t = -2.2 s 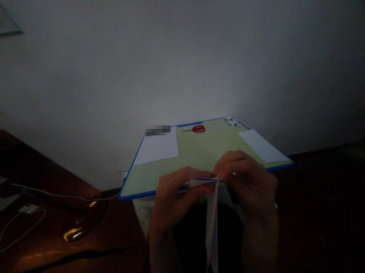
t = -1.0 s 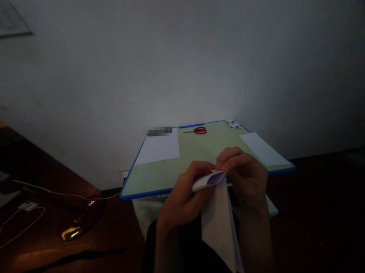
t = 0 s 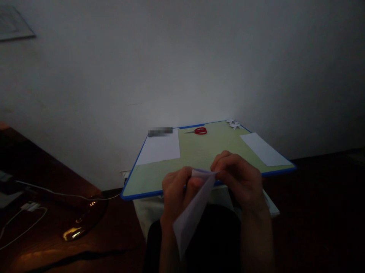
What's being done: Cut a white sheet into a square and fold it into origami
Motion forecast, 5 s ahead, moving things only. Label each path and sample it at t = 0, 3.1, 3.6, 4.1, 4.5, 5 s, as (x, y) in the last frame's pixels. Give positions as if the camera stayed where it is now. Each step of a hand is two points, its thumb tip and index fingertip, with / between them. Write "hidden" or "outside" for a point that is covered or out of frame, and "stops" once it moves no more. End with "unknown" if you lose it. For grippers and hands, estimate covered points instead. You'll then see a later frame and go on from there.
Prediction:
folded white paper sheet: (193, 206) (247, 184) (245, 183) (225, 179) (228, 196) (222, 188)
left hand: (202, 178)/(198, 188) (200, 170)/(199, 167) (211, 192)/(199, 152) (203, 180)/(200, 166) (206, 187)/(211, 175) (207, 190)/(207, 183)

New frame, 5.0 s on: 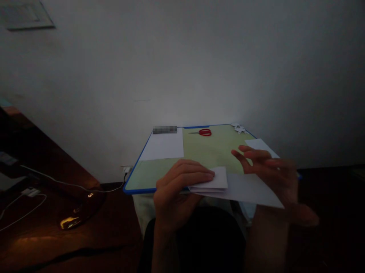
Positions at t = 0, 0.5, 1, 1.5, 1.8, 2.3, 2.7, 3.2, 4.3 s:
folded white paper sheet: (233, 187) (219, 175) (223, 171) (222, 172) (221, 171) (220, 174) (216, 176) (216, 177) (220, 162)
left hand: (216, 188)/(218, 180) (217, 179)/(220, 174) (208, 175)/(215, 170) (211, 172)/(219, 166) (211, 173)/(221, 169) (216, 181)/(218, 173) (209, 173)/(211, 175) (208, 180)/(210, 178) (198, 166)/(197, 166)
right hand: (293, 211)/(266, 166) (223, 180)/(219, 171) (231, 181)/(234, 172) (230, 175)/(240, 166) (228, 175)/(240, 163) (227, 176)/(226, 174) (218, 173)/(221, 176) (218, 180)/(221, 181) (231, 161)/(239, 156)

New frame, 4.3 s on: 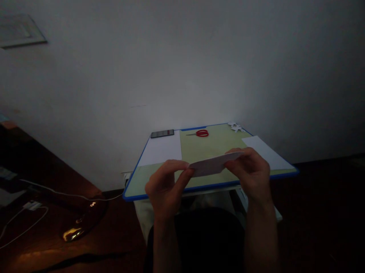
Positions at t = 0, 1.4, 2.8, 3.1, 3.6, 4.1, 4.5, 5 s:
folded white paper sheet: (213, 165) (215, 180) (207, 180) (207, 178) (208, 171) (209, 170) (208, 172) (206, 157)
left hand: (192, 170)/(191, 170) (209, 181)/(213, 182) (208, 168)/(203, 168) (206, 163)/(202, 163) (206, 163)/(202, 163) (202, 161)/(201, 164) (201, 163)/(190, 151) (205, 162)/(200, 148)
right hand: (225, 162)/(232, 157) (214, 185)/(212, 178) (215, 154)/(211, 161) (216, 152)/(213, 159) (222, 150)/(217, 158) (219, 154)/(217, 159) (211, 166)/(214, 164) (208, 162)/(208, 160)

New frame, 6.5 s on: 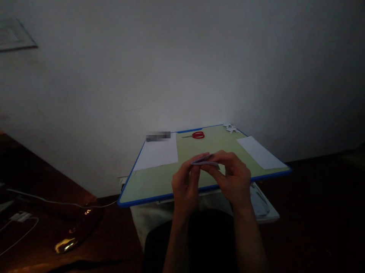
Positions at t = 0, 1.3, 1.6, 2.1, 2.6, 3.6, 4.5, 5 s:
folded white paper sheet: (204, 162) (195, 154) (189, 159) (185, 164) (196, 167) (191, 178) (189, 199) (170, 189)
left hand: (199, 166)/(205, 157) (206, 174)/(187, 144) (202, 172)/(178, 146) (212, 178)/(174, 146) (214, 179)/(195, 151) (207, 179)/(191, 176) (213, 194)/(191, 168) (188, 201)/(167, 164)
right hand: (202, 165)/(207, 164) (200, 166)/(201, 164) (194, 182)/(189, 169) (196, 187)/(192, 157) (211, 175)/(195, 151) (206, 170)/(195, 153) (212, 206)/(197, 201) (190, 189)/(194, 190)

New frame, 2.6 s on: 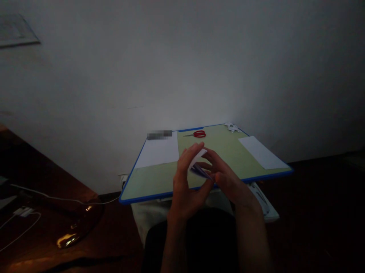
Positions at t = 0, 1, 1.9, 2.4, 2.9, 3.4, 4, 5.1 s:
folded white paper sheet: (198, 165) (193, 176) (191, 196) (172, 186) (174, 174) (185, 181) (196, 185) (202, 169)
left hand: (216, 177)/(197, 149) (209, 177)/(193, 173) (215, 192)/(193, 166) (190, 198)/(169, 161) (186, 184)/(172, 150) (208, 192)/(203, 177) (210, 186)/(209, 182) (198, 175)/(200, 168)
right hand: (214, 172)/(197, 149) (209, 168)/(197, 150) (214, 204)/(199, 198) (192, 187)/(195, 188) (184, 184)/(188, 177) (201, 183)/(198, 176) (204, 186)/(200, 175) (212, 174)/(213, 168)

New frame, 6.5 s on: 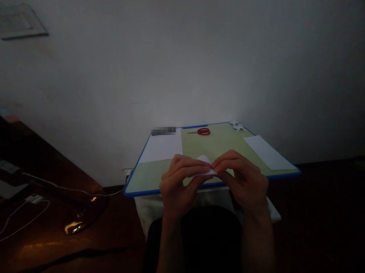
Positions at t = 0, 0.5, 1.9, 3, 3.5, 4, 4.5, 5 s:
left hand: (213, 174)/(214, 172) (211, 174)/(212, 171) (205, 172)/(210, 169) (201, 174)/(208, 173) (203, 167)/(205, 162) (197, 159)/(197, 163) (198, 163)/(203, 160) (200, 171)/(208, 166)
right hand: (214, 172)/(214, 173) (212, 174)/(214, 171) (220, 172)/(224, 172) (220, 181)/(219, 177) (214, 167)/(213, 163) (204, 159)/(204, 158) (206, 165)/(203, 161) (213, 177)/(208, 170)

